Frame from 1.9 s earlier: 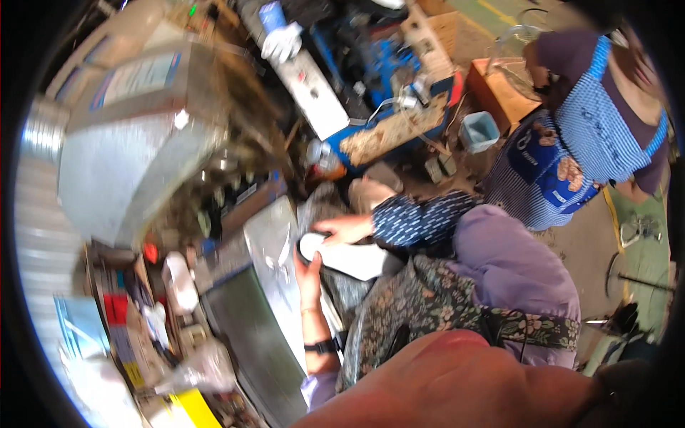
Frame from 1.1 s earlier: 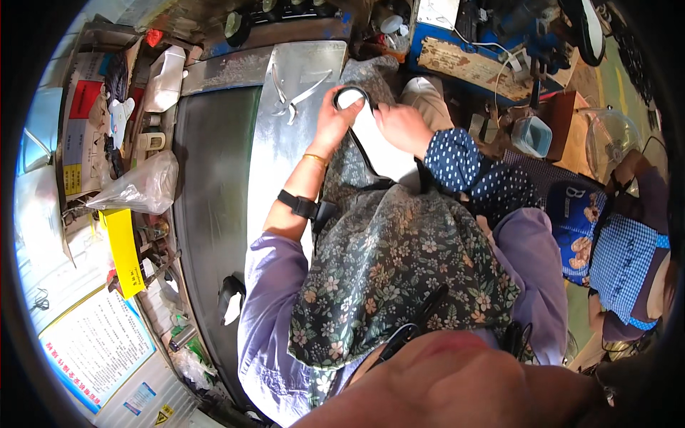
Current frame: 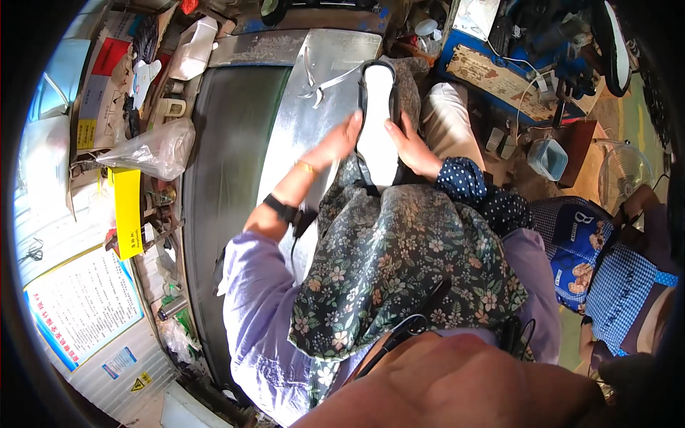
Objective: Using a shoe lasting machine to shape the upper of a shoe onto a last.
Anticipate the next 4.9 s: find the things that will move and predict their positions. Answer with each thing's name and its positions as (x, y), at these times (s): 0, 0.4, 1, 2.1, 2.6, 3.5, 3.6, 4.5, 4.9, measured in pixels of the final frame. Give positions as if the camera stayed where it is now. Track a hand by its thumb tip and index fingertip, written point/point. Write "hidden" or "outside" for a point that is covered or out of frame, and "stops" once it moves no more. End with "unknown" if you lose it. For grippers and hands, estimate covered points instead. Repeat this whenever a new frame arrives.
black shoe on last with white insole: (378, 123) (382, 117) (317, 125) (329, 126) (329, 126) (329, 126) (329, 126) (324, 122) (319, 126)
black shoe on last with white insole: (613, 48) (613, 48) hidden (347, 59) (271, 1) outside stops
left hand: (360, 114)/(362, 114) (380, 143)/(370, 127) (337, 185)/(339, 165) (284, 75)/(304, 70) (285, 19)/(272, 3) (451, 119)/(457, 107) (451, 116)/(454, 106) (310, 125)/(288, 102) (301, 116)/(295, 101)
right hand: (385, 122)/(393, 107) (394, 111)/(397, 98) unknown

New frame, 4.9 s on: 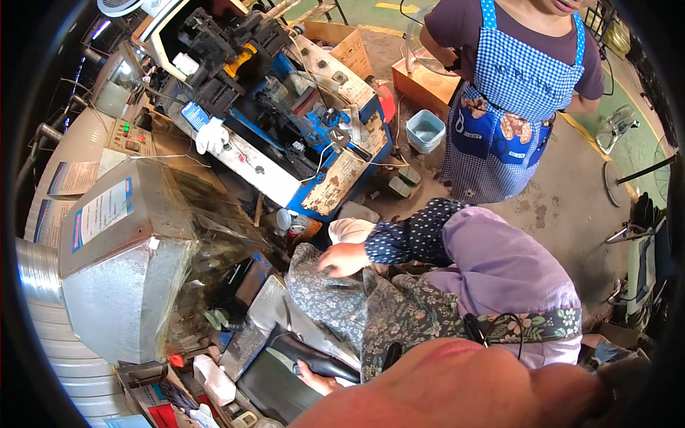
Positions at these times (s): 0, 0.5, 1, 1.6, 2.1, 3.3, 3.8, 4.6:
black shoe on last with white insole: (312, 356) (342, 311) (339, 300) (338, 307) (323, 295) (264, 73) (258, 74) (258, 77)
left hand: (301, 361)/(292, 356) (325, 311)/(294, 306) (311, 299)/(291, 295) (320, 312)/(295, 314) (312, 289)/(291, 291) (366, 305)/(359, 300) stops
right hand: (333, 277)/(315, 270) (315, 314)/(303, 311) (311, 295)/(291, 292) (310, 310)/(300, 303) (297, 282)/(301, 279) (293, 88)/(278, 63) (287, 88)/(270, 67) (282, 93)/(266, 76)

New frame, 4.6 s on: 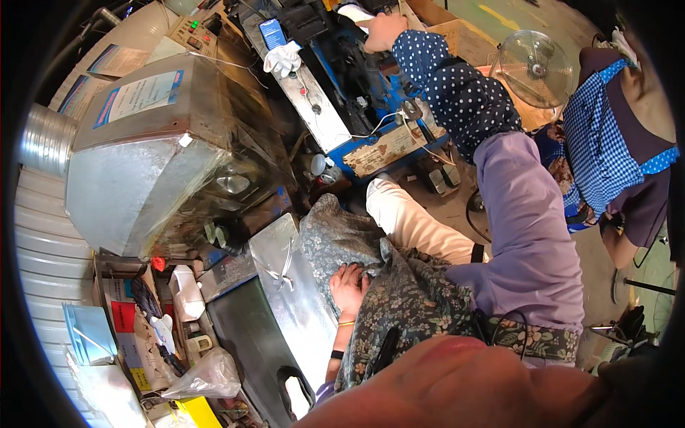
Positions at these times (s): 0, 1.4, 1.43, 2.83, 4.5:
black shoe on last with white insole: (359, 19) outside outside outside (369, 22)
right hand: (372, 45)/(360, 23) (341, 25)/(342, 3) (341, 25)/(343, 4) (337, 19)/(343, 2) (380, 66)/(377, 31)

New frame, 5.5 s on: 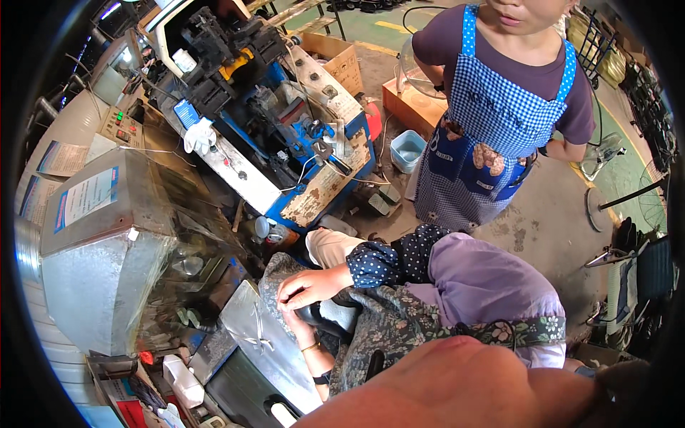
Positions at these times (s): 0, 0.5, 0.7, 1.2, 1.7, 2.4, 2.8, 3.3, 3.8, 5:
black shoe on last with white insole: (324, 314) (303, 343) (322, 350) (321, 331) (302, 323) (209, 303) stops
left hand: (279, 303)/(282, 288) (283, 352)/(295, 332) (352, 366)/(342, 359) (339, 346)/(323, 338) (284, 355)/(292, 349) (236, 302)/(226, 302) (300, 305)/(298, 298) outside outside (290, 420)/(286, 427)
right hand: (290, 308)/(281, 307) (323, 373)/(276, 350) (353, 362)/(335, 368) (344, 254)/(339, 253) (342, 252)/(339, 251) (341, 238)/(337, 235) (348, 173)/(339, 212) (325, 26)/(321, 27) (341, 2)/outside (329, 293)/(308, 275)

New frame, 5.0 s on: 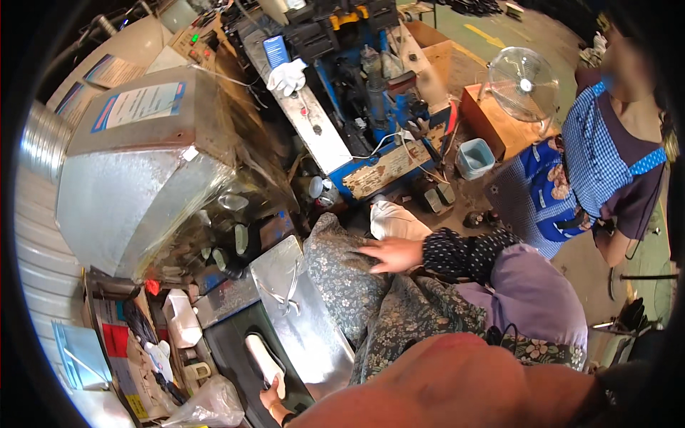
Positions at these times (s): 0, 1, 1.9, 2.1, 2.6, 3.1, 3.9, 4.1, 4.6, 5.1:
black shoe on last with white insole: (264, 364) (340, 258) (363, 293) (354, 293) (351, 284) (348, 288) (328, 290) (317, 279) (369, 122) (374, 36)
left hand: (276, 378)/(268, 384) (358, 292)/(349, 283) (332, 290)/(308, 274) (311, 282)/(299, 270) (327, 268)/(315, 259) (326, 268)/(318, 259) (303, 292)/(313, 281) (287, 282)/(297, 266) (365, 299)/(360, 288) (365, 295)/(363, 287)
right hand: (374, 271)/(359, 247) (364, 293)/(325, 265) (361, 277)/(360, 273) (346, 273)/(358, 270) (347, 273)/(357, 263) (357, 267)/(353, 265) (332, 268)/(328, 261) (320, 248)/(315, 260) (399, 145)/(387, 104) (387, 67)/(374, 41)

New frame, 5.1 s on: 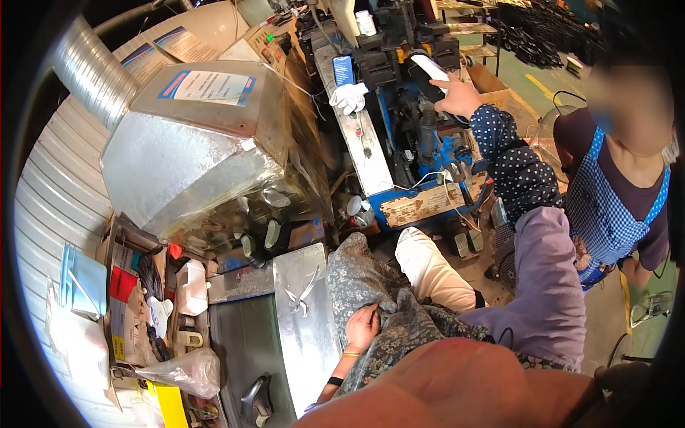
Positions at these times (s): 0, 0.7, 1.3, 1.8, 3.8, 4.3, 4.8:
black shoe on last with white insole: (433, 77) (439, 80) (440, 74) (434, 78) (408, 59) (431, 66) (431, 66)
black heeled shoe on last: (257, 401) (257, 401) (257, 401) (257, 401) (257, 401) (266, 358) (253, 370)
left hand: (376, 314)/(376, 306) (380, 303)/(378, 296) (379, 303)/(378, 296) (378, 303)/(377, 296) (283, 344)/(268, 340) (248, 352)/(244, 360) (258, 360)/(252, 363)
right hand: (440, 107)/(433, 81) (446, 106)/(439, 80) (445, 97)/(444, 73) (442, 101)/(434, 75) (418, 84)/(412, 69) (425, 274)/(421, 270) (416, 265)/(411, 263)

